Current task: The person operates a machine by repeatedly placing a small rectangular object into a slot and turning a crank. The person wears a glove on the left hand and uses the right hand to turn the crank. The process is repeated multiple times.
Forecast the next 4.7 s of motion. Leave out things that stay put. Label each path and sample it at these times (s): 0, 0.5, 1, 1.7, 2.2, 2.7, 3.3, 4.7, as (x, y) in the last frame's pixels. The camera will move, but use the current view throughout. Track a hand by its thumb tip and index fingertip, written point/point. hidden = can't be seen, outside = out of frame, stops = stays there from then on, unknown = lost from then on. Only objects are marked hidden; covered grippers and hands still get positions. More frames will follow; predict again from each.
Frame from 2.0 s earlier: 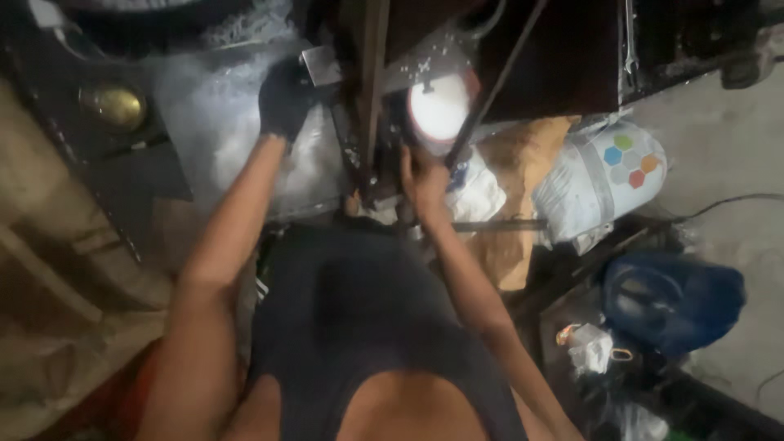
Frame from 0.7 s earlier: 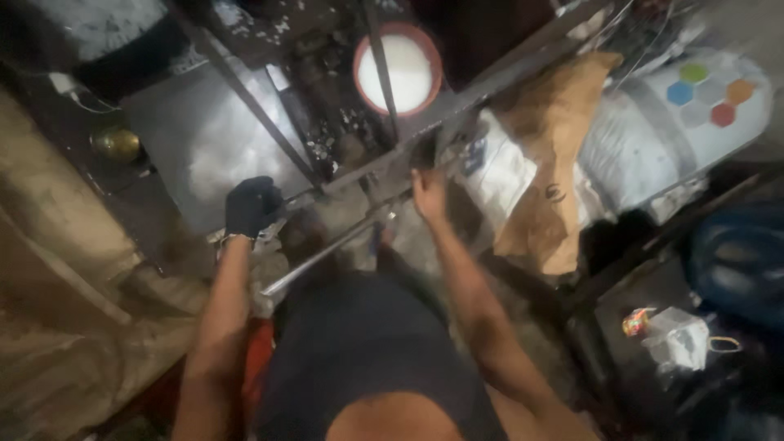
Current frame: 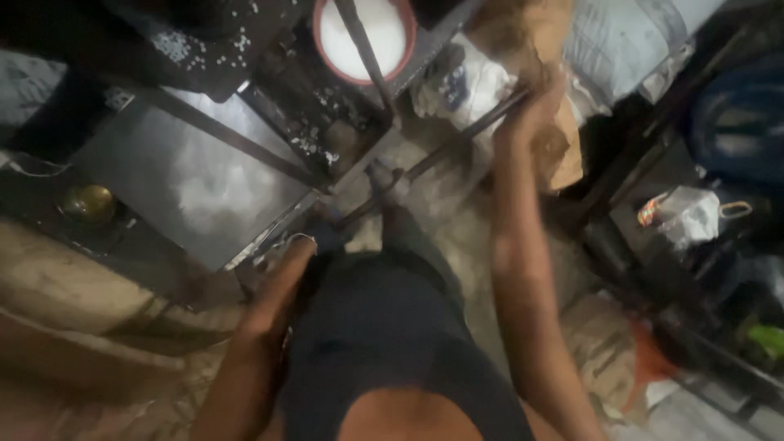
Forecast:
metal T-bar crank handle: (386, 192) (394, 187) (389, 177) stops
left hand: (357, 236)/(343, 229) (329, 246)/(321, 223) (292, 129)/(295, 118) (286, 127)/(297, 119) (290, 127)/(296, 118) (295, 128)/(299, 120) (288, 128)/(292, 115) (342, 224)/(336, 224)
right hand: (562, 72)/(542, 63) (497, 12)/(534, 17) outside outside outside outside outside (536, 20)/(527, 51)

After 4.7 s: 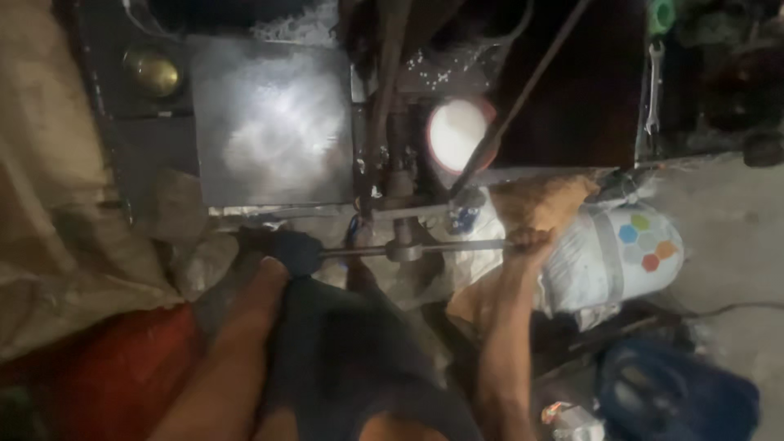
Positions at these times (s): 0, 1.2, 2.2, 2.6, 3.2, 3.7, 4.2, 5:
rectangular metal mold block: hidden hidden (325, 94) (273, 132) (276, 137) (276, 137) (276, 137) (287, 147)
small flat metal mold insert: hidden hidden hidden (291, 148) (302, 172) (336, 124) hidden hidden
metal T-bar crank handle: (404, 250) (422, 255) stops
left hand: (323, 256)/(314, 253) (307, 188)/(305, 174) (318, 113)/(292, 79) (260, 154)/(237, 128) (266, 205)/(266, 182) (334, 142)/(336, 113) (370, 102)/(366, 89) (293, 162)/(289, 113)
right hand: (563, 220)/(547, 234) (356, 171)/(350, 177) (424, 111)/(422, 101) (307, 187)/(316, 160) (276, 188)/(315, 129) (392, 180)/(396, 176) (402, 179)/(410, 180) (416, 175)/(420, 171)

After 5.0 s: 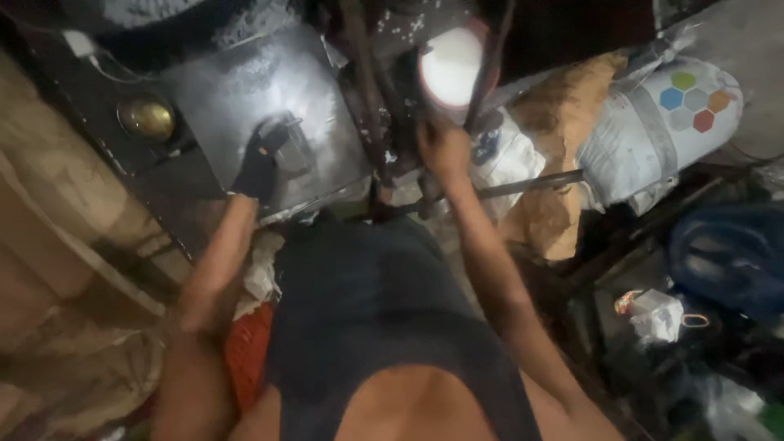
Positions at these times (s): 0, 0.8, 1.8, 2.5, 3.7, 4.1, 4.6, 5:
rectangular metal mold block: (292, 145) (325, 133) (333, 130) (277, 142) (265, 146) (264, 144) (273, 145) (273, 145)
left hand: (302, 154)/(281, 108) (329, 158)/(311, 115) (328, 132)/(325, 113) (258, 115)/(254, 107) (294, 170)/(239, 138) (285, 150)/(256, 140) (343, 116)/(324, 101) (350, 62)/(339, 48)
right hand: (421, 122)/(424, 117) (409, 128)/(416, 125) (413, 128)/(416, 121) (290, 146)/(292, 150) (246, 78)/(218, 46) (276, 125)/(259, 116) (415, 116)/(416, 118) (414, 115)/(420, 117)

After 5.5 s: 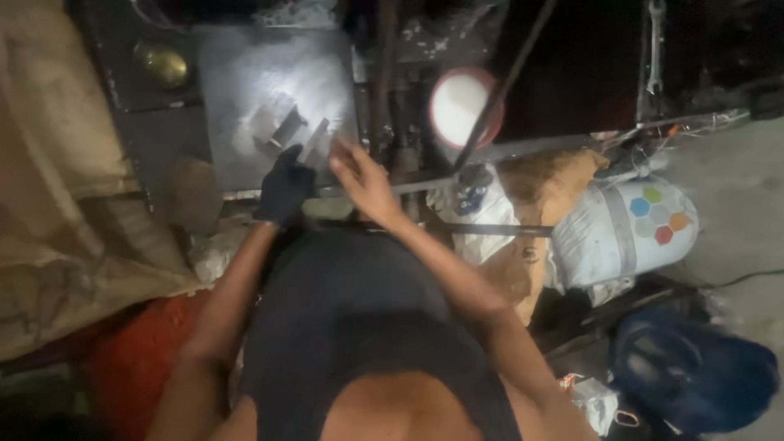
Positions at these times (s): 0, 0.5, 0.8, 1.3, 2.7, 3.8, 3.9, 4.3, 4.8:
rectangular metal mold block: (278, 126) (277, 117) (289, 111) (358, 60) (369, 70) stops
small flat metal mold insert: (316, 143) (299, 135) hidden hidden hidden hidden hidden hidden hidden
metal T-bar crank handle: (434, 228) (434, 228) (434, 228) (434, 228) (405, 230) (406, 228) (407, 228) (420, 223) (420, 223)
left hand: (306, 170)/(297, 150) (275, 138)/(261, 107) (303, 135)/(273, 105) (367, 76)/(345, 44) (312, 158)/(315, 155) (337, 256)/(325, 242) (329, 247)/(324, 233) (362, 154)/(362, 138) (361, 137)/(373, 129)
right hand: (334, 165)/(340, 139) (280, 119)/(308, 102) (352, 164)/(352, 157) (427, 143)/(433, 140) (446, 206)/(453, 196) (549, 168)/(550, 180) (551, 168)/(558, 175) (544, 175)/(549, 178) outside

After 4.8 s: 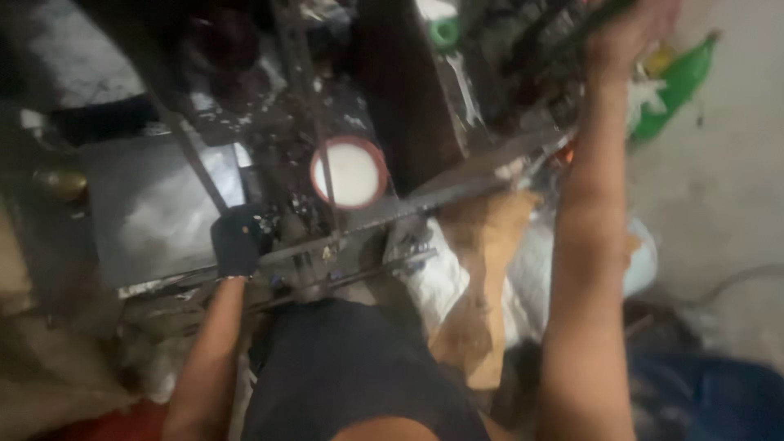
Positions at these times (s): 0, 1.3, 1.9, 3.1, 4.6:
metal T-bar crank handle: (311, 290) (311, 290) (311, 290) (316, 290) (328, 303)
dark metal machine lever: hidden (621, 43) (629, 41) (614, 91) hidden
left hand: (243, 218)/(257, 208) (247, 215)/(258, 209) (253, 211)/(263, 215) (247, 324)/(246, 282) (181, 254)/(191, 258)
right hand: outside outside outside/(619, 9) (624, 129)/(650, 105) (179, 319)/(197, 324)

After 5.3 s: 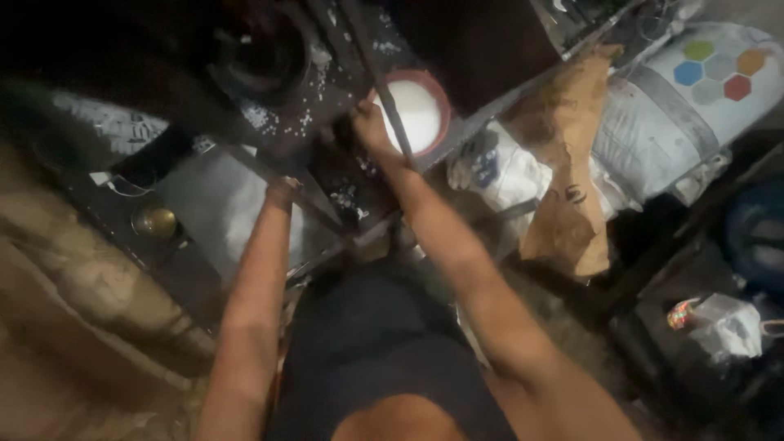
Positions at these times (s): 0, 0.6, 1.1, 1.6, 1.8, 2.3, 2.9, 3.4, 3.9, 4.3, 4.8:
rectangular metal mold block: hidden (251, 193) (245, 226) (251, 225) (251, 226) (248, 220) (246, 225) (245, 228) (245, 228) (257, 219) (257, 237)
small flat metal mold insert: hidden hidden hidden hidden hidden hidden (279, 230) (294, 208) hidden hidden hidden
left hand: (313, 132)/(292, 111) (269, 201)/(227, 190) (261, 243)/(221, 230) (263, 241)/(226, 228) (268, 239)/(230, 227) (266, 231)/(237, 223) (269, 272)/(268, 262) (306, 220)/(292, 200) (306, 145)/(308, 134) (262, 204)/(254, 191) (282, 226)/(262, 202)
right hand: (343, 96)/(338, 99) (334, 115)/(327, 108) (319, 106)/(320, 117) (323, 110)/(318, 112) (360, 90)/(348, 90) (368, 137)/(369, 129) (268, 253)/(273, 189) (325, 239)/(322, 224) (368, 192)/(370, 185) (373, 187)/(372, 176) (380, 170)/(387, 170)

